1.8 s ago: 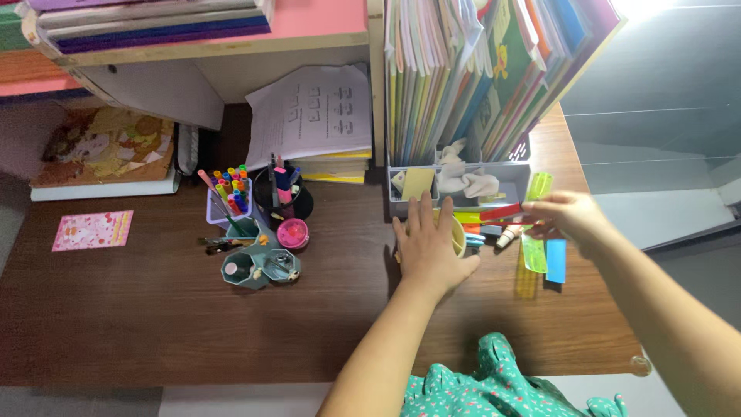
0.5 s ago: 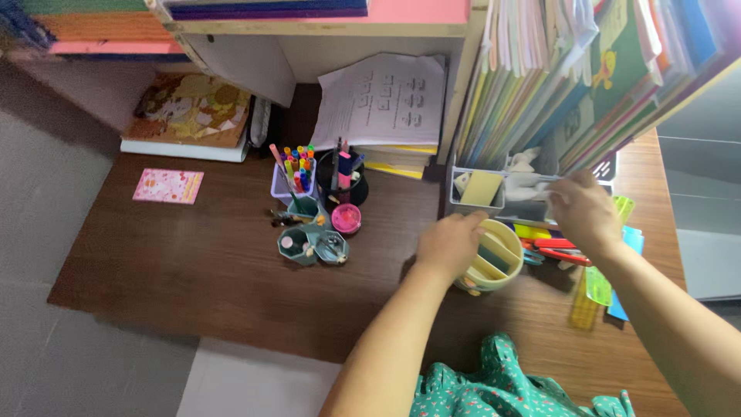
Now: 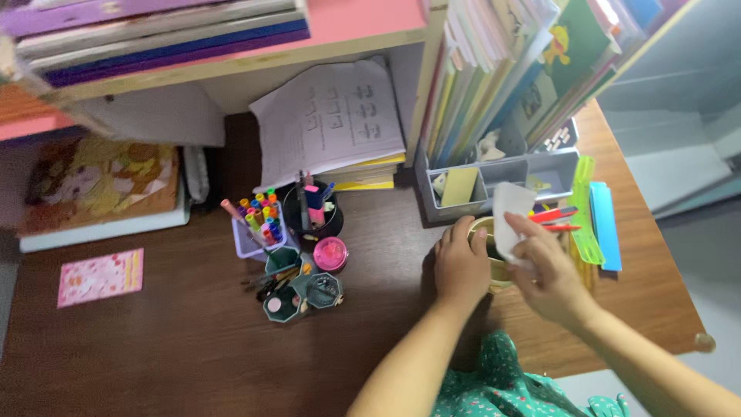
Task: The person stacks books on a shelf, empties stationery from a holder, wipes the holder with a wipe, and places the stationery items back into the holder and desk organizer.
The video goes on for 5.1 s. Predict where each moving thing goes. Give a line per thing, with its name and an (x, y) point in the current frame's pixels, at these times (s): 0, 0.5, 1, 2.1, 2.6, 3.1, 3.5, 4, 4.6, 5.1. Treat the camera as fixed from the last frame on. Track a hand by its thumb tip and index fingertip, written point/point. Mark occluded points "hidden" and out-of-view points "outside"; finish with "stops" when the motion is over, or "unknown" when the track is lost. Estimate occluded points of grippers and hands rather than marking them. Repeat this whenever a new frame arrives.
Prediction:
round pale yellow pen holder: (491, 250) (509, 257) (536, 274) (661, 288) (616, 270) (626, 255) (594, 218) (588, 237) (577, 256) (564, 241)
white wipe: (512, 220) (548, 263) (595, 281) (693, 232) (657, 219) (660, 210) (663, 201) (642, 196) (641, 208) (622, 215)
left hand: (484, 232)/(473, 218) (519, 279)/(488, 223) (559, 305)/(537, 225) (671, 296)/(607, 218) (625, 285)/(591, 212) (633, 273)/(596, 185) (573, 213)/(520, 183) (573, 215)/(547, 201) (620, 264)/(525, 196) (582, 281)/(528, 197)
right hand: (516, 265)/(516, 255) (552, 266)/(543, 253) (586, 264)/(568, 244) (667, 227)/(628, 212) (650, 200)/(617, 199) (641, 212)/(604, 211) (664, 199)/(629, 186) (642, 198)/(592, 199) (626, 210)/(591, 206) (609, 207)/(577, 183)

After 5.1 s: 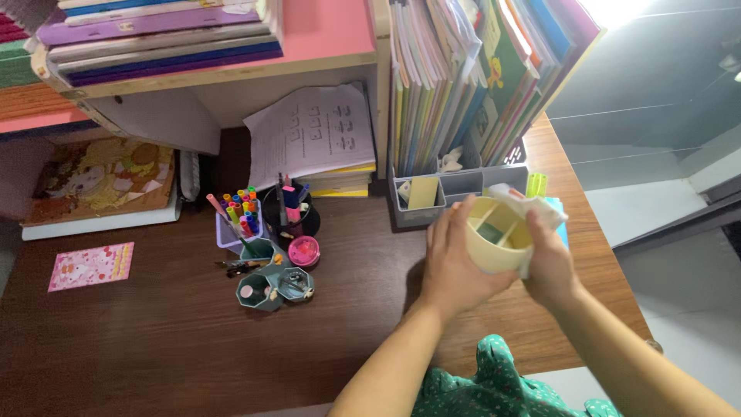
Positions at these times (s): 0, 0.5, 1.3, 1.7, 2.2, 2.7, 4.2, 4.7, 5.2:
round pale yellow pen holder: (498, 239) (473, 225) (446, 219) (444, 238) (449, 237) (430, 223) (413, 195) (450, 238) (492, 273)
white wipe: (535, 212) (524, 199) (493, 232) (505, 232) (508, 192) (444, 189) (434, 230) (520, 178) (512, 216)
left hand: (511, 274)/(465, 197) (478, 267)/(474, 188) (458, 261)/(442, 173) (463, 263)/(438, 169) (454, 225)/(429, 174) (421, 203)/(404, 183) (368, 188)/(380, 195) (430, 227)/(404, 220) (503, 306)/(461, 247)
right hand: (534, 211)/(515, 192) (520, 199)/(501, 194) (495, 234)/(488, 225) (494, 238)/(483, 232) (503, 203)/(497, 199) (456, 218)/(442, 186) (452, 241)/(449, 208) (544, 190)/(534, 175) (534, 219)/(518, 214)

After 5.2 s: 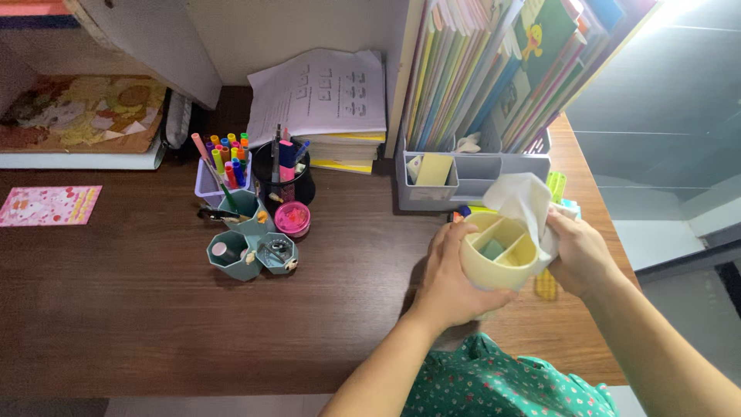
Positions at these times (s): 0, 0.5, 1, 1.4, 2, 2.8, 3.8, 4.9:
round pale yellow pen holder: (500, 255) (497, 267) (494, 261) (493, 266) (485, 272) (501, 265) (500, 271) (499, 260)
white wipe: (523, 205) (558, 212) (503, 241) (490, 257) (477, 254) (533, 276) (536, 238) (518, 218)
left hand: (509, 293)/(469, 223) (503, 307)/(480, 239) (517, 292)/(490, 202) (517, 288)/(477, 200) (511, 290)/(471, 199) (511, 306)/(499, 216) (492, 305)/(499, 236) (498, 304)/(522, 218)
right hand: (547, 209)/(529, 205) (581, 204)/(569, 194) (511, 241)/(504, 230) (507, 285)/(472, 263) (499, 273)/(474, 260) (531, 282)/(525, 271) (530, 255)/(528, 234) (517, 221)/(499, 217)

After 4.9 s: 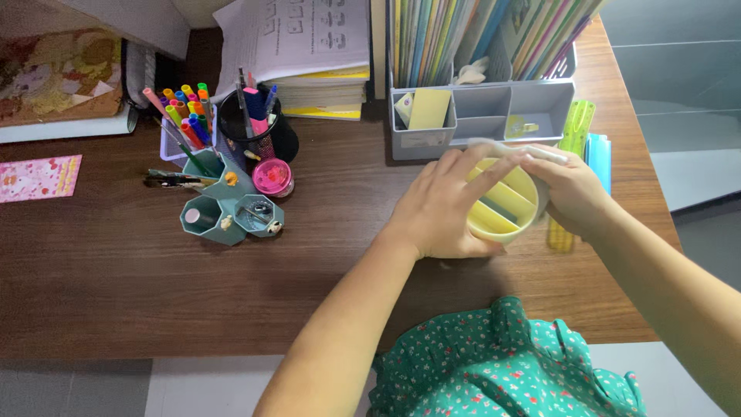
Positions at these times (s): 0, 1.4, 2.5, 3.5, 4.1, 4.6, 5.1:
round pale yellow pen holder: (498, 203) (516, 200) (476, 193) (477, 200) (479, 194) (472, 189) (469, 189)
white wipe: (523, 154) hidden (542, 200) (514, 189) (516, 204) hidden hidden
left hand: (495, 251)/(520, 151) (544, 239)/(494, 135) (457, 173)/(455, 177) (502, 242)/(480, 145) (484, 240)/(478, 141) (507, 220)/(460, 136) (507, 210)/(461, 129)
right hand: (522, 157)/(502, 154) (483, 160)/(471, 165) (518, 182)/(514, 167) (492, 181)/(475, 151) (514, 148)/(483, 139) (472, 167)/(453, 154) (481, 128)/(454, 143)

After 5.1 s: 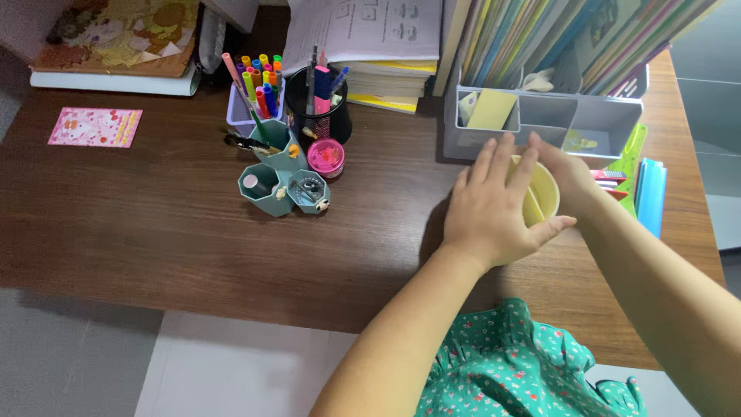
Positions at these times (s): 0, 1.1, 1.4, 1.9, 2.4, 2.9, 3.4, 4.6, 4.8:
round pale yellow pen holder: (523, 199) (523, 193) (530, 187) (558, 200) (544, 187) (534, 189) (527, 184) (470, 157) (488, 175)
white wipe: hidden (520, 266) (570, 205) (582, 183) (578, 184) (551, 146) (532, 138) (486, 130) (510, 149)
left hand: (570, 226)/(533, 138) (565, 206)/(531, 145) (571, 200)/(529, 142) (586, 233)/(572, 154) (570, 186)/(542, 151) (536, 181)/(536, 138) (559, 228)/(530, 156) (497, 189)/(465, 117) (501, 216)/(492, 129)
right hand: (541, 139)/(508, 151) (552, 201)/(531, 179) (579, 188)/(576, 154) (596, 167)/(569, 158) (586, 174)/(568, 157) (545, 160)/(539, 142) (530, 153)/(521, 140) (476, 151)/(471, 119) (504, 169)/(500, 144)

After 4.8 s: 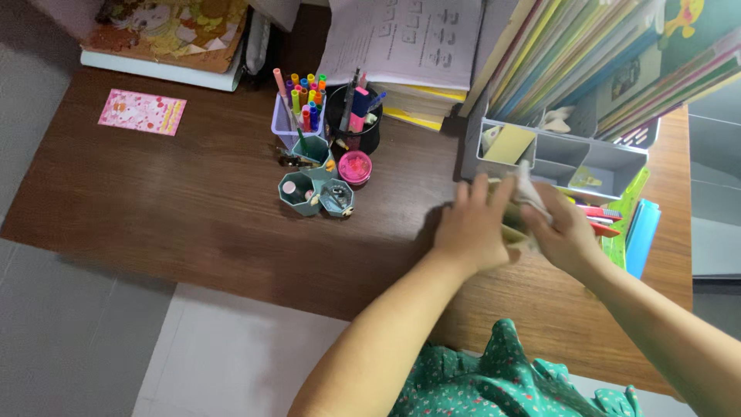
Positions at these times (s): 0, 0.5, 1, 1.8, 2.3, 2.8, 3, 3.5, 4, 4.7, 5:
round pale yellow pen holder: (506, 217) (710, 245) outside outside (735, 220) (737, 221) (735, 224) (738, 223) (736, 223) (728, 224) (738, 224)
white wipe: (529, 195) outside outside outside outside outside outside outside outside (736, 246) outside
left hand: (514, 256)/(516, 178) (721, 294)/(727, 190) outside outside outside/(735, 173) outside/(739, 169) outside/(738, 169) outside/(735, 173) outside/(732, 175) outside/(712, 176) outside/(715, 174)
right hand: (522, 212)/(521, 188) outside outside outside outside outside outside outside outside/(734, 196) outside/(712, 211) outside

